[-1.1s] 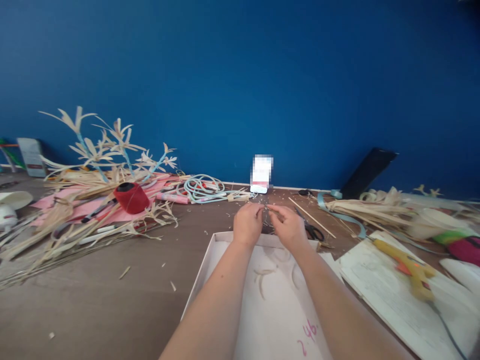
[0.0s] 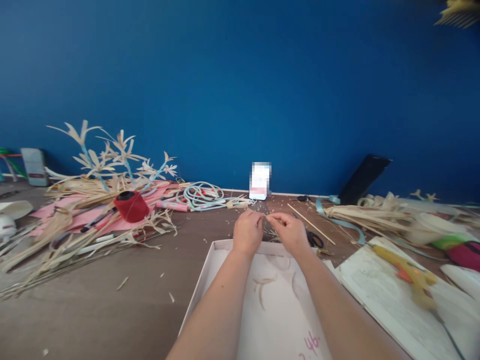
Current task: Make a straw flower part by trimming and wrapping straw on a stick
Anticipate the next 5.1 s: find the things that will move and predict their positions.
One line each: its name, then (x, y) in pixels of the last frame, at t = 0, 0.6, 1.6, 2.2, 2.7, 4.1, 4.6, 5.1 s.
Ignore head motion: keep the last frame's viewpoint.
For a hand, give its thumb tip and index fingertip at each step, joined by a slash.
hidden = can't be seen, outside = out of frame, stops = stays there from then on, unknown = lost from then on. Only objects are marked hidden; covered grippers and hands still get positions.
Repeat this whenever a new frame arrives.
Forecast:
thin straw-wrapped stick: (265, 215) (275, 209) (270, 211) (271, 213) stops
left hand: (262, 218)/(266, 216) (254, 212)/(258, 203) (263, 215)/(268, 213) (264, 216)/(269, 213) (264, 216)/(269, 215) (269, 218)/(274, 216) (275, 220)/(276, 218) (270, 221)/(273, 224)
right hand: (270, 217)/(269, 219) (286, 210)/(284, 213) (280, 214)/(277, 204) (279, 214)/(274, 212) (280, 214)/(275, 208) (278, 212)/(273, 210) (278, 211)/(274, 210) (277, 213)/(270, 213)

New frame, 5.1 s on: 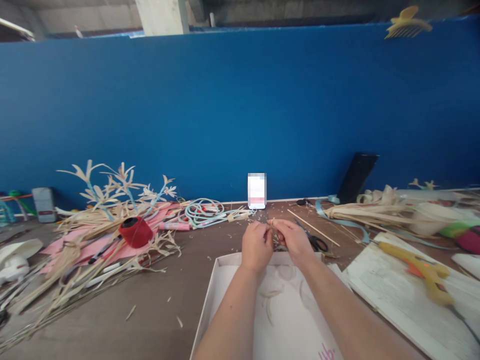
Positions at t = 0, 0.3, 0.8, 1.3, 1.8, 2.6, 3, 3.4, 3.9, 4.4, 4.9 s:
left hand: (270, 231)/(273, 233) (268, 231)/(272, 233) (271, 233)/(273, 232) (274, 235)/(278, 236) (275, 233)/(280, 236) (273, 233)/(276, 230) (278, 229)/(275, 221) (277, 230)/(278, 234) stops
right hand: (275, 222)/(269, 222) (276, 219)/(269, 222) (275, 220)/(270, 223) (280, 218)/(276, 217) (280, 216)/(281, 217) (284, 214)/(288, 220) (281, 214)/(282, 220) (281, 215)/(285, 225) (290, 210)/(286, 213) (276, 220)/(278, 222) (277, 223)/(278, 225)

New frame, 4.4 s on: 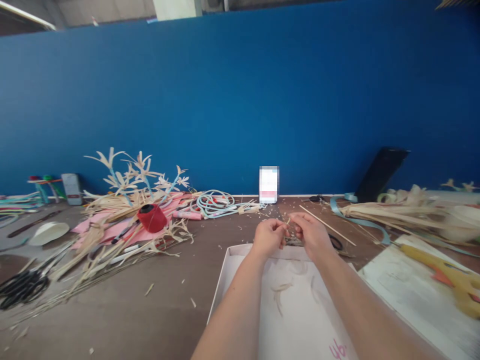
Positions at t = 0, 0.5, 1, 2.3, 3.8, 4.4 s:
left hand: (287, 225)/(287, 230) (285, 225)/(287, 228) (258, 192)/(260, 192) (264, 227)/(262, 218) (271, 226)/(267, 219) (267, 224)/(267, 226)
right hand: (290, 215)/(291, 217) (290, 217)/(291, 219) (292, 216)/(290, 218) (289, 216)/(287, 220) (300, 214)/(303, 219) (298, 215)/(301, 219)

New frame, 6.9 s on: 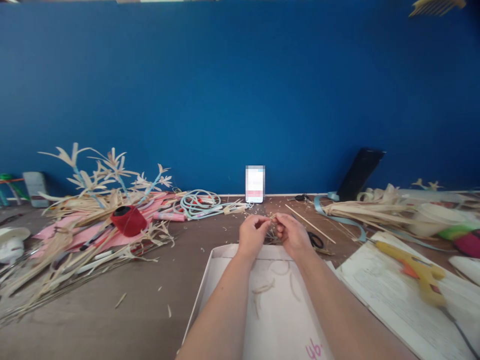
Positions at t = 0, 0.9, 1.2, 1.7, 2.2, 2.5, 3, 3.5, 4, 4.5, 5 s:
left hand: (269, 222)/(271, 221) (269, 222)/(271, 222) (270, 222)/(271, 222) (269, 223)/(270, 222) (268, 223)/(269, 223) (265, 218)/(266, 217) (269, 220)/(273, 221) (276, 230)/(275, 227) (274, 226)/(275, 230) (271, 223)/(273, 229) (269, 225)/(271, 229)

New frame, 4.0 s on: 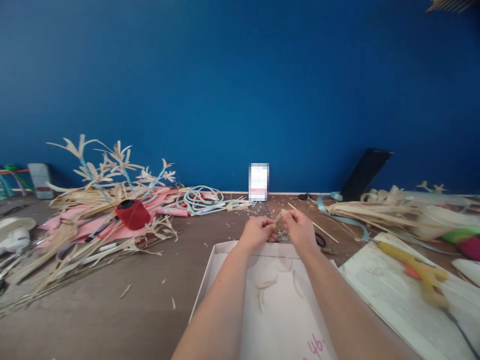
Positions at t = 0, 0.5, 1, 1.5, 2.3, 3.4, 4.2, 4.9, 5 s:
right hand: (283, 210)/(283, 217) (282, 211)/(282, 217) (283, 208)/(279, 211) (281, 210)/(277, 209) (281, 209)/(279, 213) (285, 208)/(281, 213) (287, 207)/(285, 211) stops

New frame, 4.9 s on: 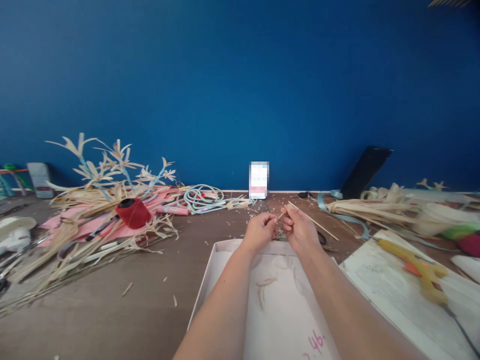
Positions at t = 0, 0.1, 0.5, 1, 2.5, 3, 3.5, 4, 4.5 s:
thin straw-wrapped stick: (281, 215) (281, 215) (283, 214) (281, 215) (278, 212) (280, 214) (282, 215) (268, 205) (256, 199)
yellow hot glue gun: (419, 264) (419, 264) (419, 264) (419, 264) (419, 264) (389, 242) (366, 224) (348, 210) (311, 209)
left hand: (278, 218)/(281, 221) (277, 219)/(280, 217) (278, 219)/(284, 217) (276, 222)/(281, 223) (274, 220)/(276, 223) (276, 222)/(278, 224) (276, 222)/(278, 225) (268, 212)/(269, 213) (257, 204)/(258, 202)
right hand: (288, 205)/(288, 210) (287, 205)/(288, 209) (289, 204)/(288, 208) (286, 205)/(287, 210) (348, 228)/(340, 227) unknown

